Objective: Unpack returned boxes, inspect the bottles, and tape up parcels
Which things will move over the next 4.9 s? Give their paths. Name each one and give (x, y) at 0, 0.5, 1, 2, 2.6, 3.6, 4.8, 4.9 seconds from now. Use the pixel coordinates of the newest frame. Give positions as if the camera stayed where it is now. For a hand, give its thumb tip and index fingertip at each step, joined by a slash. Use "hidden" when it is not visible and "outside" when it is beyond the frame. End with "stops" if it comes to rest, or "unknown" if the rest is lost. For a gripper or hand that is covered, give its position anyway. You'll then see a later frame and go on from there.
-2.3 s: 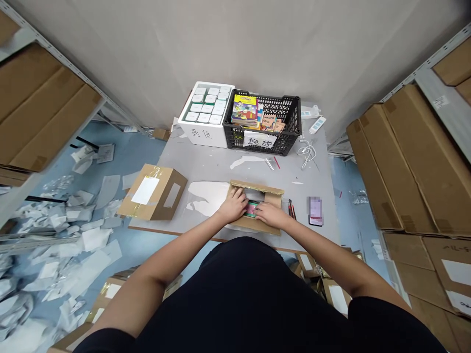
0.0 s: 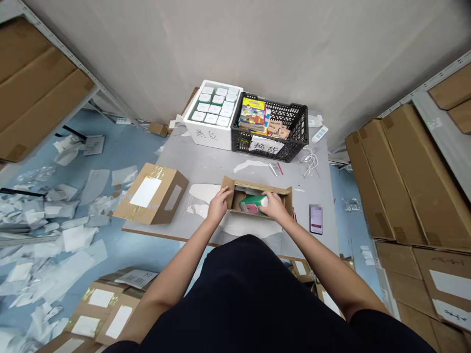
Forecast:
green and white product box: (254, 203) (274, 205) (255, 239) (245, 235) (242, 236) (242, 234) (237, 234) (237, 234)
cream bottle: hidden hidden hidden hidden (243, 238) (245, 237) (267, 240) (268, 234)
left hand: (223, 202)/(233, 192) (244, 210)/(242, 190) (254, 248)/(254, 220) (246, 242)/(243, 221) (234, 234)/(235, 235) (236, 233)/(233, 235) (243, 250)/(263, 242) (254, 262)/(255, 229)
right hand: (260, 207)/(262, 195) (273, 212)/(275, 194) (256, 251)/(250, 230) (253, 228)/(253, 227) (246, 242)/(243, 232) (251, 245)/(242, 231) (297, 227)/(280, 205) (294, 223)/(284, 202)

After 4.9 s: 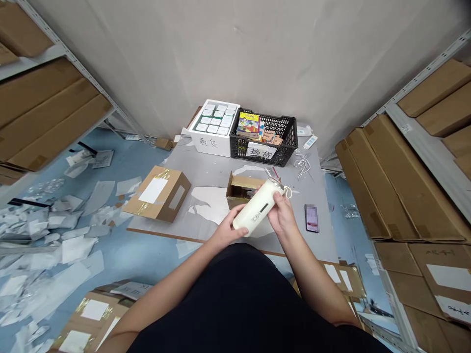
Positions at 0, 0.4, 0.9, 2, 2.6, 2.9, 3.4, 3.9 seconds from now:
cream bottle: (258, 207) (257, 205) (251, 206) (251, 233) (237, 231) (237, 223) stops
left hand: (246, 228)/(248, 208) (240, 222)/(248, 210) (230, 219)/(249, 221) (226, 230)/(232, 221) (231, 217)/(234, 216) stops
right hand: (276, 191)/(270, 181) (274, 191)/(273, 177) (273, 189)/(263, 180) (258, 240)/(264, 216) (242, 241)/(242, 225) (242, 232)/(243, 217) (240, 232)/(233, 216) (236, 232)/(230, 219)

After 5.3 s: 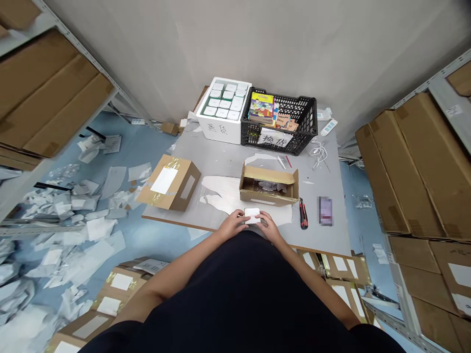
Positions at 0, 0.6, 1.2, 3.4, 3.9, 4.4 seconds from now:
open long cardboard box: (269, 185) (269, 185) (269, 185) (269, 185) (268, 186) (268, 198)
green and white product box: (252, 216) (252, 216) (257, 224) (214, 99) stops
left hand: (248, 227)/(250, 218) (253, 228)/(249, 207) (261, 239)/(252, 210) (215, 105)/(213, 96) (246, 182)/(243, 170) (240, 192)/(245, 184)
right hand: (257, 224)/(255, 218) (253, 228)/(256, 208) (268, 237)/(264, 211) (228, 111)/(228, 107) (290, 189)/(302, 184) unknown

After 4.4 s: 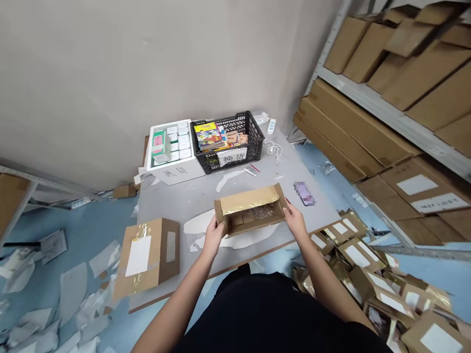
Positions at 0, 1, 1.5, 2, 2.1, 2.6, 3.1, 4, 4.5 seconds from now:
open long cardboard box: (252, 213) outside outside hidden hidden hidden hidden hidden hidden
taped cardboard box with white labels: (147, 257) (147, 257) (147, 257) (147, 257) (147, 257) (147, 257) (147, 257) (187, 228) (252, 213)
left hand: (224, 223)/(226, 212) outside outside/(451, 335) (331, 272)/(324, 264) (313, 266)/(307, 259) (217, 255)/(216, 251) (158, 288)/(164, 288) (170, 258)/(159, 254) (231, 223)/(226, 215)

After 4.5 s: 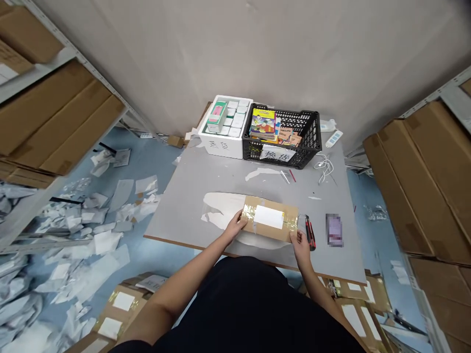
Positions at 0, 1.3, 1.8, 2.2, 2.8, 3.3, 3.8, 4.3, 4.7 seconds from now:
taped cardboard box with white labels: (269, 220) (267, 213) (268, 209) (266, 213) (265, 218) stops
red and black utility knife: (310, 232) (310, 232) (310, 232) (310, 232) (310, 232) (308, 226) (306, 227) (307, 234) (287, 215)
left hand: (246, 218)/(245, 208) (237, 201)/(240, 200) (242, 202)/(243, 198) (245, 203)/(248, 202) (245, 215)/(242, 208) (246, 225)/(242, 213) (255, 236)/(260, 227) stops
right hand: (292, 232)/(294, 228) (303, 214)/(296, 210) (304, 209)/(295, 206) (293, 211)/(288, 207) (293, 219)/(290, 213) (307, 233)/(306, 229) (310, 237)/(314, 231) (311, 235)/(311, 234) (293, 226)/(292, 214)

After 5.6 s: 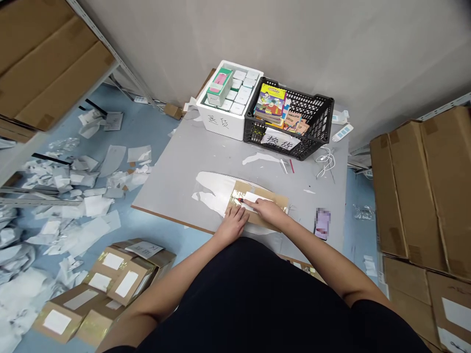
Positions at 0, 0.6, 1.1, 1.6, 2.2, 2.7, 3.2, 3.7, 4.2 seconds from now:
red and black utility knife: (247, 202) (245, 202) (246, 202) (264, 209) (293, 220) (298, 223) (311, 233) (303, 227) (302, 227)
left hand: (243, 225)/(250, 215) (242, 225)/(250, 215) (242, 225)/(250, 216) (242, 225)/(249, 215) (242, 223)/(249, 215) (242, 224)/(249, 216) (244, 223)/(250, 216) (255, 223)/(265, 207) (258, 225)/(267, 208)
right hand: (255, 209)/(244, 201) (256, 208)/(244, 201) (260, 209)/(248, 201) (276, 214)/(261, 207) (314, 228)/(291, 217) (320, 233)/(296, 221) (320, 245)/(307, 229) (296, 236)/(299, 222) (296, 236)/(298, 221)

